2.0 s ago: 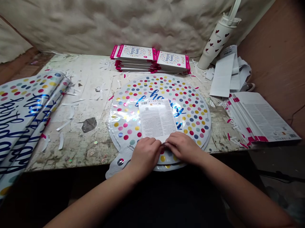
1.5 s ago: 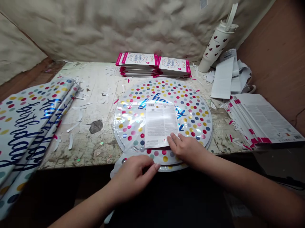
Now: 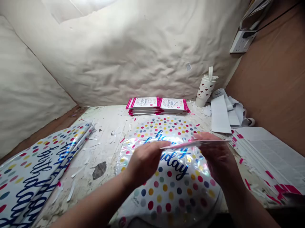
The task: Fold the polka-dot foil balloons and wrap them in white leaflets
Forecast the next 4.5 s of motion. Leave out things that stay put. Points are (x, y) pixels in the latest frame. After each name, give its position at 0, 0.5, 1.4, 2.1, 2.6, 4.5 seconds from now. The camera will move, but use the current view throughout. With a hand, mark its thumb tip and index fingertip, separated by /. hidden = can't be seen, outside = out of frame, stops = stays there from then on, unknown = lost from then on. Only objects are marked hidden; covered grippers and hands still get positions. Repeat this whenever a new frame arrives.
white printed leaflet sleeve with pink trim: (194, 144) (144, 100) (143, 103) stops
polka-dot happy birthday foil balloon: (169, 160) (169, 160) (167, 156) (167, 159) (167, 157) (169, 141)
left hand: (160, 146)/(167, 136) (148, 105)/(149, 103) (160, 207)/(156, 207) (144, 195)/(145, 198) (128, 188)/(125, 160) (138, 151)/(138, 144)
right hand: (205, 148)/(204, 137) (200, 184)/(193, 173) (196, 211)/(186, 206) (162, 198)/(163, 195) (171, 182)/(172, 189) (202, 139)/(207, 144)

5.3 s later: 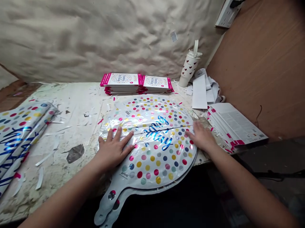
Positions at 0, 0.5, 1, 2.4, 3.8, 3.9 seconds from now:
polka-dot happy birthday foil balloon: (152, 122) (147, 120) (124, 119) (141, 135) (143, 128) (143, 128)
left hand: (134, 144)/(133, 133) (162, 146)/(156, 129) (152, 156)/(152, 149) (114, 145)/(116, 141) (162, 158)/(164, 151) (157, 164)/(160, 156)
right hand: (183, 132)/(187, 122) (165, 116)/(174, 106) (116, 145)/(113, 131) (153, 159)/(147, 155) (153, 147)/(142, 138) (152, 148)/(142, 139)

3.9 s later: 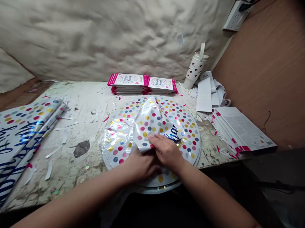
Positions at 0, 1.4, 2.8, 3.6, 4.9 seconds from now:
polka-dot happy birthday foil balloon: (147, 128) (143, 147) (147, 145) (150, 137) (165, 147)
left hand: (159, 164)/(162, 156) (129, 128)/(127, 128) (164, 140)/(168, 128) (128, 145)/(132, 132) (152, 155)/(160, 141)
right hand: (155, 148)/(145, 138) (159, 156)/(151, 151) (170, 155)/(162, 154) (172, 126)/(175, 134) (178, 151)/(185, 133)

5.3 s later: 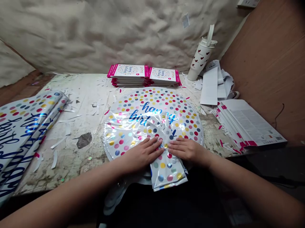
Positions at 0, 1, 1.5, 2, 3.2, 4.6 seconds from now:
polka-dot happy birthday foil balloon: (165, 155) (155, 126) (155, 128) (163, 184) (185, 123) hidden
white printed leaflet sleeve with pink trim: (253, 120) (253, 120) (251, 119) (178, 125) (155, 154) (157, 148)
left hand: (152, 158)/(165, 153) (154, 128)/(150, 130) (150, 128)/(152, 120) (147, 169)/(153, 155) (153, 159)/(153, 159) (165, 133)/(164, 132)
right hand: (177, 153)/(167, 153) (158, 132)/(159, 120) (275, 148)/(264, 132) (166, 146)/(161, 145) (189, 125)/(190, 123) (177, 125)/(176, 121)

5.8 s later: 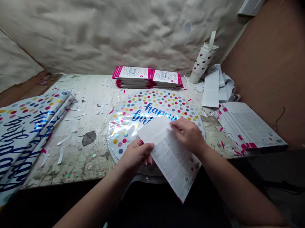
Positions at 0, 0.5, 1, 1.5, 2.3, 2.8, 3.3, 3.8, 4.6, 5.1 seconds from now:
white printed leaflet sleeve with pink trim: (171, 154) (170, 155) (161, 145) (151, 134) (153, 131) (157, 130) (156, 133) (158, 130) (165, 121) (164, 74)
left hand: (156, 143)/(155, 144) (158, 145)/(159, 154) (148, 140)/(148, 150) (139, 144)/(116, 116) (153, 147)/(156, 145) (147, 172)/(147, 180) (148, 145)/(152, 147) (149, 143)/(151, 144) (153, 137)/(159, 135) (137, 128)/(144, 135)
right hand: (172, 126)/(169, 127) (164, 138)/(160, 139) (199, 153)/(201, 158) (178, 138)/(169, 133) (164, 147)/(163, 139) (165, 153)/(157, 144) (163, 155)/(156, 148) (165, 155)/(158, 146) (181, 118)/(178, 115) (162, 83)/(164, 86)

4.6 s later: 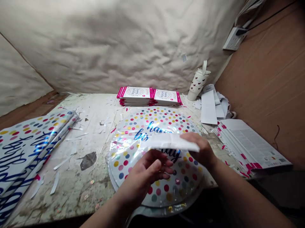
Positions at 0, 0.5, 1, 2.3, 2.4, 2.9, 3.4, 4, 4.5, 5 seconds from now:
white printed leaflet sleeve with pink trim: (169, 142) (166, 94) stops
polka-dot happy birthday foil balloon: (157, 149) (157, 149) (157, 149) (160, 141) (158, 143) (158, 127) (157, 129) (157, 131) (155, 129) (156, 123)
left hand: (160, 162)/(165, 159) (143, 150)/(148, 157) (156, 185)/(161, 172) (121, 176)/(135, 162) (121, 174)/(138, 167) (126, 147)/(128, 151) (145, 149)/(143, 138) (151, 154)/(151, 142) (174, 159)/(167, 141) (156, 183)/(155, 181)
right hand: (185, 139)/(181, 135) (164, 101)/(165, 104) (170, 107)/(172, 105) (194, 177)/(179, 165) (200, 169)/(188, 154) (198, 138)/(196, 140) (191, 126)/(195, 131) (178, 150)/(184, 137) (182, 128)/(192, 121) (126, 158)/(125, 141)

